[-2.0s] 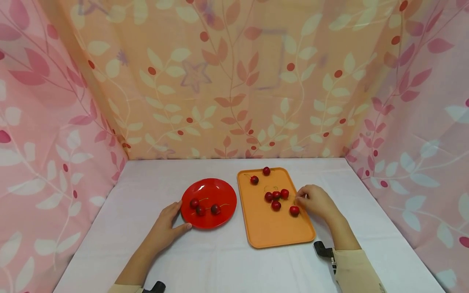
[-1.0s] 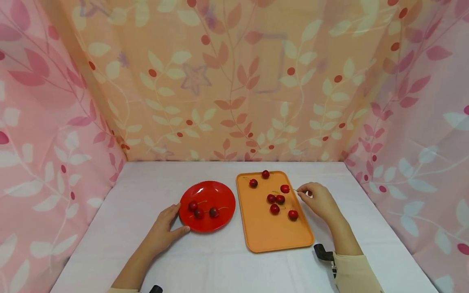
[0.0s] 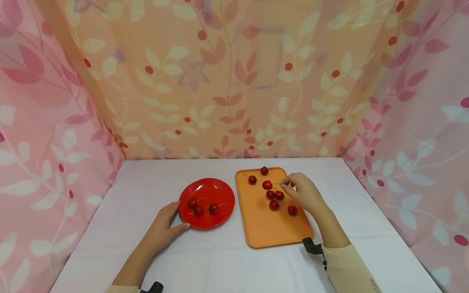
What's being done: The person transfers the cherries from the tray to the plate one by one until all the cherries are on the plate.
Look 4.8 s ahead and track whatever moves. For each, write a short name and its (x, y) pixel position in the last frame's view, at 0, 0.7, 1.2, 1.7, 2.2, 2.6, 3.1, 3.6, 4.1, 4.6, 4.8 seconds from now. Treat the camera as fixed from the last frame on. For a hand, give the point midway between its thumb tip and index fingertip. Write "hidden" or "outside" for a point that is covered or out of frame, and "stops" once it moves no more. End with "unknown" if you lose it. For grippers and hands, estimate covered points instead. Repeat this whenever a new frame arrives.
red cherry: (267, 185) (247, 182) (230, 186) (214, 193) (204, 200) stops
right hand: (282, 187) (260, 183) (243, 183) (226, 188) (216, 193) (213, 195) (213, 198) (214, 200) (222, 192) (238, 184) (245, 182)

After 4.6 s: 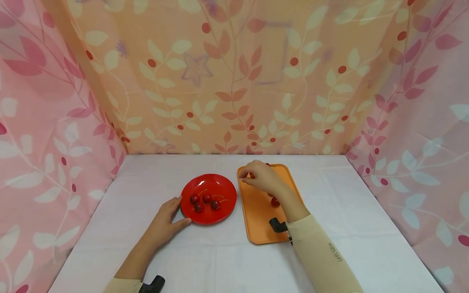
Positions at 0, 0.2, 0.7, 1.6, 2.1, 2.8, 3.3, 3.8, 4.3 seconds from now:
red cherry: (294, 208) (294, 208) (294, 208) (294, 208) (294, 208) (294, 208) (292, 209) (287, 207) (283, 201)
right hand: (240, 181) (247, 178) (264, 173) (291, 187) (295, 197) (294, 200) (293, 202) (293, 201) (290, 195)

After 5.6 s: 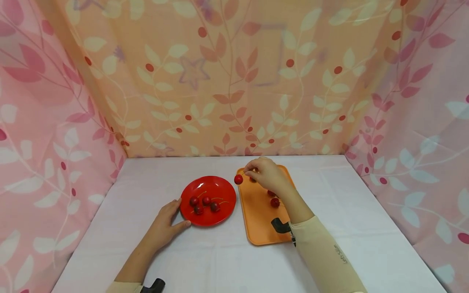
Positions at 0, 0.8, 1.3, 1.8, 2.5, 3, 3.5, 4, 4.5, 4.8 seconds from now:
red cherry: (238, 179) (216, 184) (210, 188) (210, 192) stops
right hand: (244, 174) (221, 178) (216, 182) (215, 186) (218, 193) (218, 191) (225, 182) (235, 169) (241, 166) (243, 168)

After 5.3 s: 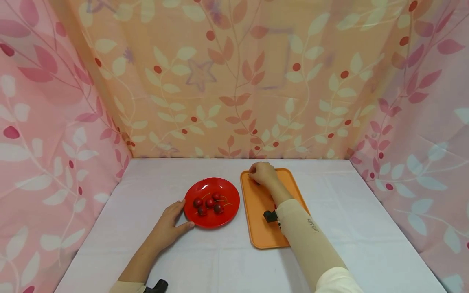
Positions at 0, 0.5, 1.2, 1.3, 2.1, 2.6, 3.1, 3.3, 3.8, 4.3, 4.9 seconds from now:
red cherry: hidden hidden (256, 180) (255, 179) (242, 174) (232, 175) (222, 179) (218, 181) (211, 187) (209, 191) (208, 193)
right hand: (249, 174) (249, 175) (250, 173) (250, 173) (243, 167) (234, 169) (225, 172) (221, 175) (214, 180) (212, 184) (213, 187)

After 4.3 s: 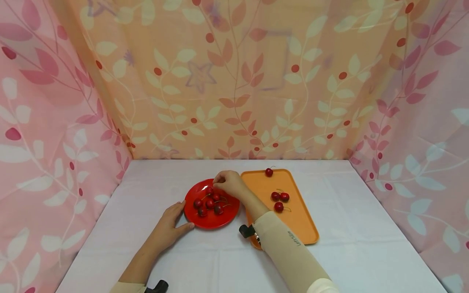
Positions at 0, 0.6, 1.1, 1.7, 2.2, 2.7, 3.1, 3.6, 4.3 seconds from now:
right hand: (212, 185) (213, 187) (217, 188) (222, 188) (229, 182) (241, 175) (253, 172) (267, 165) (276, 163)

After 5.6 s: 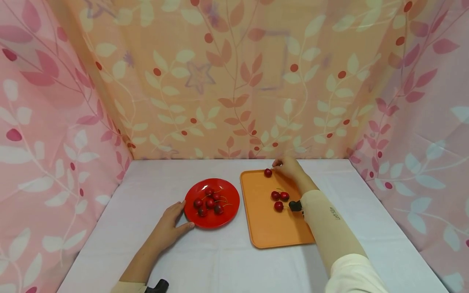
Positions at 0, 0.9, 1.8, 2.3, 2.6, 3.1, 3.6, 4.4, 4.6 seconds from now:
red cherry: (267, 173) (260, 167) (240, 177) (229, 188) (222, 195) (213, 205) (211, 210) stops
right hand: (274, 167) (266, 162) (245, 171) (233, 180) (226, 188) (217, 199) (214, 205) stops

